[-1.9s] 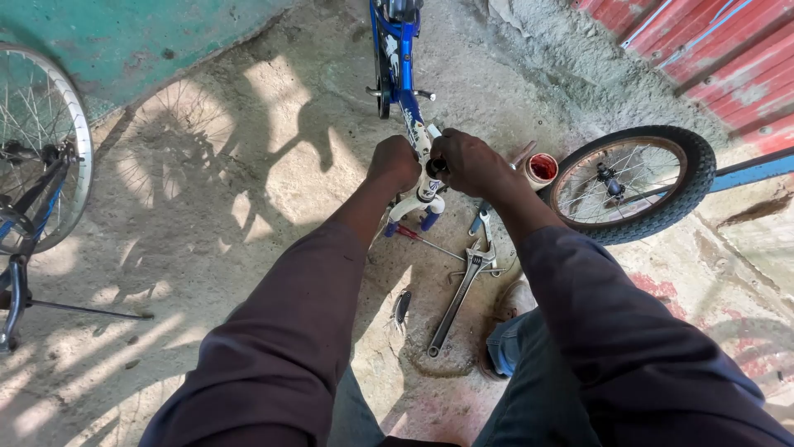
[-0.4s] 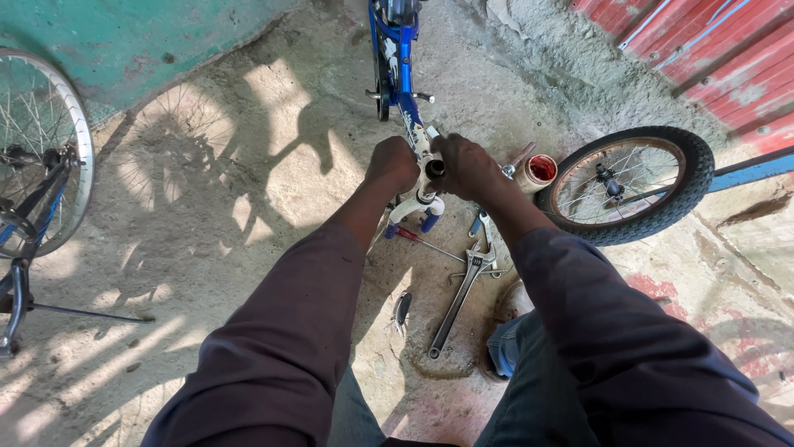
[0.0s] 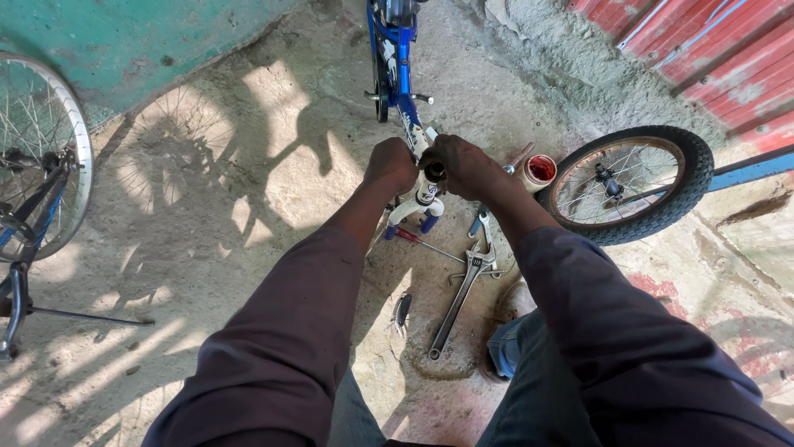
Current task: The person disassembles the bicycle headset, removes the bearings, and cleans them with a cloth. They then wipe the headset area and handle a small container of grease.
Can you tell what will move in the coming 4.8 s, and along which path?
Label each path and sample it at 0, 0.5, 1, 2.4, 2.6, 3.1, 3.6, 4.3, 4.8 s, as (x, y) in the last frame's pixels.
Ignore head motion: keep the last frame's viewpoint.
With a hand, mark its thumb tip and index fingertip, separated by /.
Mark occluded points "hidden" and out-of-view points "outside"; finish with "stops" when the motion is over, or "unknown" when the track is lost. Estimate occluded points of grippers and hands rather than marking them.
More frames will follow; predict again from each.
dark threaded headset ring: (435, 171) (434, 169) (435, 173) (437, 168) (437, 166) (440, 168) (436, 168) (425, 164) (432, 151)
left hand: (409, 164)/(409, 167) (409, 166)/(409, 169) (411, 169)/(408, 170) (420, 174)/(418, 163) (422, 174)/(419, 165) (405, 163)/(405, 157) (403, 162)/(405, 160) (398, 181)/(398, 185) (409, 191)/(455, 201)
right hand: (434, 190)/(430, 160) (436, 192)/(431, 160) (421, 189)/(436, 156) (445, 182)/(435, 155) (433, 183)/(434, 154) (436, 181)/(428, 166) (430, 182)/(435, 152) (442, 167)/(453, 155) (429, 159)/(452, 155)

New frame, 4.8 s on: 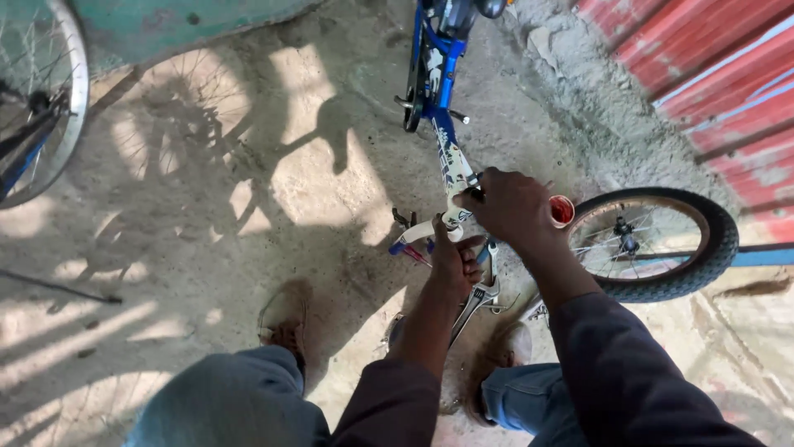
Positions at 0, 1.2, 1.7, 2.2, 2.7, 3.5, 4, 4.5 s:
dark threaded headset ring: (475, 192) (469, 212) (502, 211) (502, 211) (502, 211) (502, 211) (502, 211) (474, 199)
white bicycle fork with blue tips: (437, 230) (441, 242) (449, 239) (484, 246) (466, 232) (462, 235) (451, 237) (451, 237)
left hand: (432, 221)/(479, 241) (423, 197)/(429, 205) (438, 200)/(450, 182) (458, 221)/(472, 199) (455, 220)/(462, 202) (443, 215)/(439, 203) (435, 212)/(436, 198) (446, 180)/(456, 178)
right hand: (464, 196)/(487, 195) (476, 217)/(474, 214) (507, 200)/(485, 194) (546, 171)/(508, 162) (540, 158)/(495, 150) (513, 205)/(511, 208) (463, 221)/(480, 204) (457, 185)/(488, 186)

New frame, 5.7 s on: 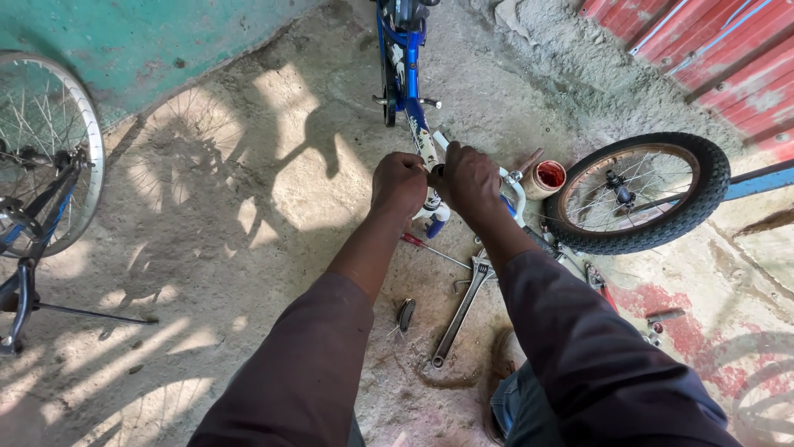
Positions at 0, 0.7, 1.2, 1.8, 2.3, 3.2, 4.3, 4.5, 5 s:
right hand: (438, 177)/(456, 157) (438, 186)/(429, 163) (431, 181)/(430, 154) (432, 178)/(450, 163) (435, 176)/(455, 167) (432, 177)/(444, 160) (439, 196)/(434, 160) (436, 180)/(446, 160) (437, 180)/(453, 165)

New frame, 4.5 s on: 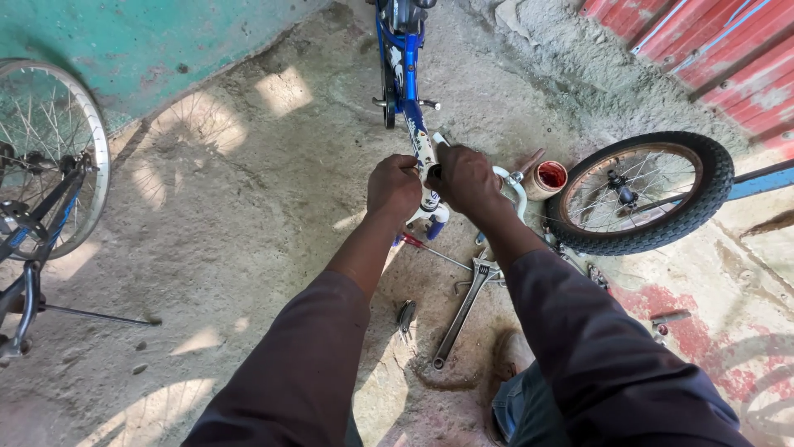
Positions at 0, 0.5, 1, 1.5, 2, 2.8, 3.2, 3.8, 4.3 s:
left hand: (412, 170)/(417, 164) (421, 173)/(424, 160) (421, 171)/(423, 161) (416, 169)/(418, 162) (414, 178)/(412, 173) (425, 183)/(409, 176) stops
right hand: (433, 183)/(442, 163) (434, 183)/(450, 168) (434, 177)/(452, 170) (431, 182)/(453, 168) (439, 187)/(435, 168) (431, 154)/(426, 146) (437, 187)/(431, 169) (432, 195)/(418, 173) (440, 182)/(433, 170)

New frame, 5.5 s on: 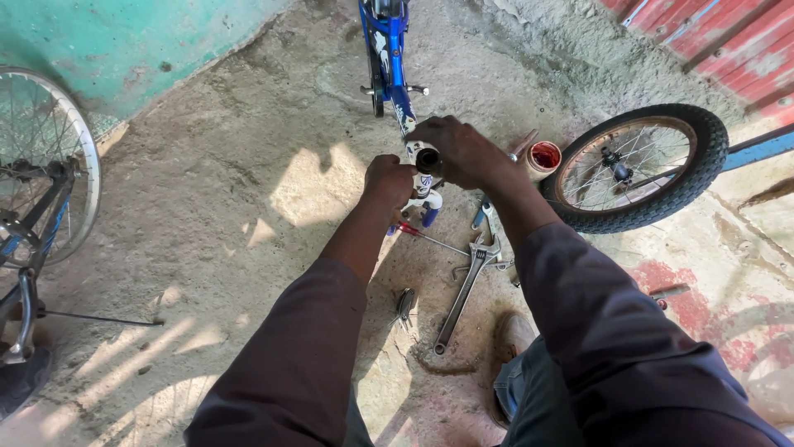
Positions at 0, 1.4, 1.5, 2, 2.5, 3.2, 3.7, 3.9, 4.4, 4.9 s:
right hand: (433, 171)/(410, 139) (428, 183)/(420, 141) (419, 175)/(436, 144) (421, 183)/(406, 156) (425, 175)/(427, 141) (434, 181)/(417, 145) (416, 171)/(422, 141) (422, 162)/(434, 142) (431, 159)/(414, 146) (424, 184)/(412, 142)

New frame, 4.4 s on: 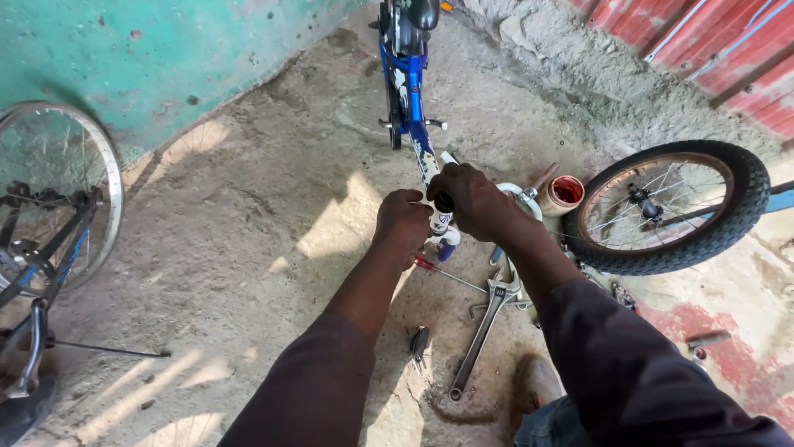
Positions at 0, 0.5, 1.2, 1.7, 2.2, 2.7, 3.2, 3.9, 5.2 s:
right hand: (449, 205)/(433, 190) (442, 227)/(430, 185) (437, 203)/(432, 192) (440, 206)/(432, 193) (440, 210)/(437, 193) (432, 207)/(458, 193) (432, 213)/(450, 181) (429, 202)/(459, 188) (444, 222)/(430, 183)

